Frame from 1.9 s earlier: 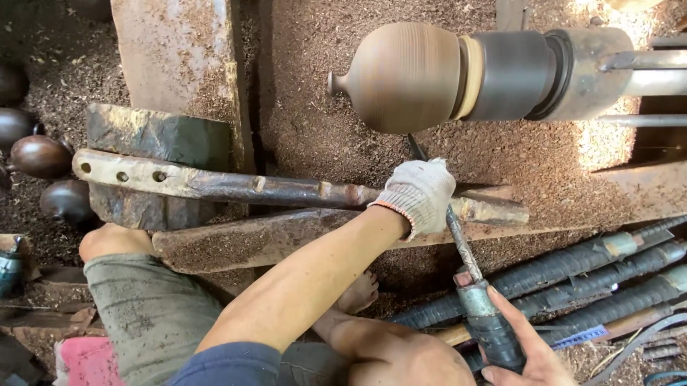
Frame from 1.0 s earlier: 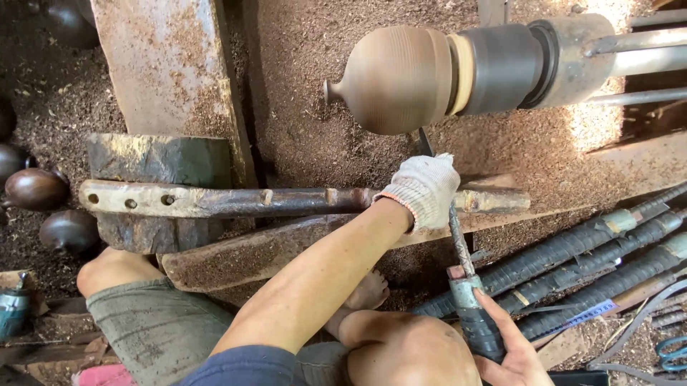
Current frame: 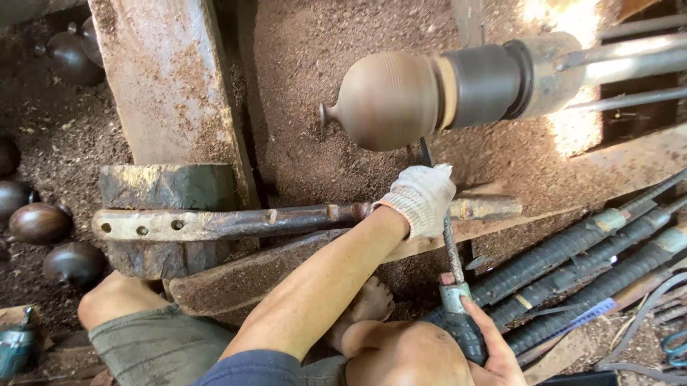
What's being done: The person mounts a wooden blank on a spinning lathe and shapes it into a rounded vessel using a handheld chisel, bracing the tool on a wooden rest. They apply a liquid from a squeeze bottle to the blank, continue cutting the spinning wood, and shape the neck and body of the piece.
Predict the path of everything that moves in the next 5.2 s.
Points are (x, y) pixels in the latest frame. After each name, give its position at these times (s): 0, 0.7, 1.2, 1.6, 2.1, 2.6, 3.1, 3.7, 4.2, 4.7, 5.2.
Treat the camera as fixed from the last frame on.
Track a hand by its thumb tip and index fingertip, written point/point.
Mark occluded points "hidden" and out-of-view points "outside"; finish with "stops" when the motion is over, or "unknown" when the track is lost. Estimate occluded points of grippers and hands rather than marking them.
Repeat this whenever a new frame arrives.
long chisel with black wrapped handle: (456, 272) (488, 257) (501, 256) (489, 264) (478, 272) (473, 274) (468, 275) (477, 269) (489, 265) (478, 269) (475, 268)
left hand: (433, 224)/(431, 208) (441, 223)/(435, 212) (451, 217)/(446, 206) (449, 218)/(445, 207) (443, 223)/(442, 206) (443, 226)/(442, 208) (442, 226)/(443, 209) (444, 223)/(444, 205) (444, 222)/(440, 213) (442, 227)/(440, 210) (445, 225)/(443, 202)
right hand: (451, 357)/(465, 302) (526, 349)/(507, 285) (537, 353)/(521, 286) (511, 359)/(507, 297) (481, 364)/(488, 305) (471, 368)/(483, 309) (471, 367)/(478, 310) (479, 357)/(486, 301) (518, 356)/(507, 300) (482, 362)/(485, 308) (488, 351)/(484, 305)

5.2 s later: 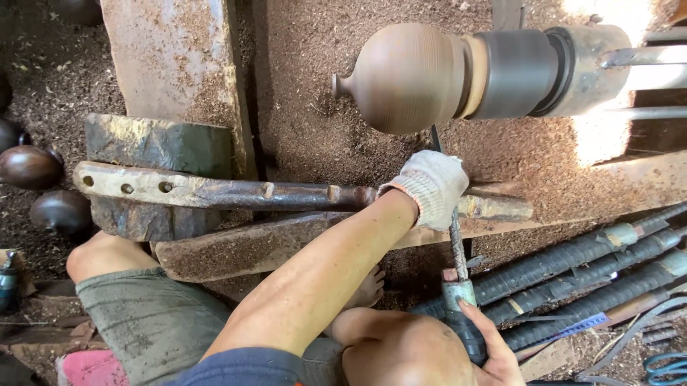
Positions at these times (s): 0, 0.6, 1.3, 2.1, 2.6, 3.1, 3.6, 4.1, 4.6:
long chisel with black wrapped handle: (460, 269) (480, 265) (474, 272) (496, 261) (516, 253) (496, 259) (485, 268) (491, 266) (517, 262)
left hand: (437, 222)/(439, 198) (446, 215)/(444, 200) (449, 221)/(450, 202) (464, 217)/(461, 200) (467, 214)/(464, 199) (459, 214)/(455, 201) (460, 216)/(460, 199) (461, 220)/(460, 202) (474, 217)/(469, 200)
right hand: (459, 352)/(463, 307) (488, 370)/(490, 308) (457, 363)/(474, 311) (496, 350)/(508, 302) (539, 351)/(536, 294) (508, 356)/(508, 303) (473, 355)/(487, 308) (490, 358)/(496, 307) (542, 366)/(535, 308)

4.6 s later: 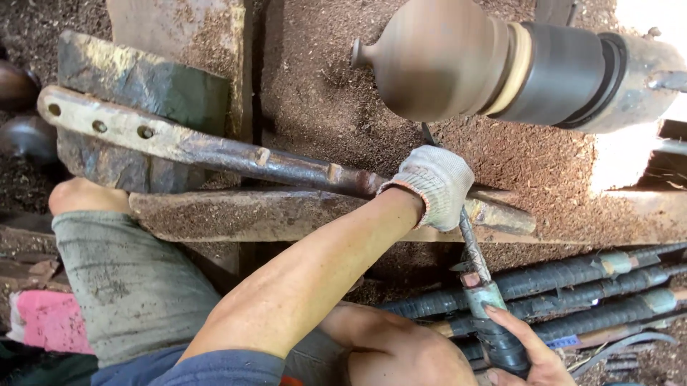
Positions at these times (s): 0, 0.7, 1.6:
long chisel with black wrapped handle: (480, 268) (470, 266) (455, 273)
right hand: (490, 372)/(492, 315) (455, 358)/(466, 308) (423, 368)/(445, 314)

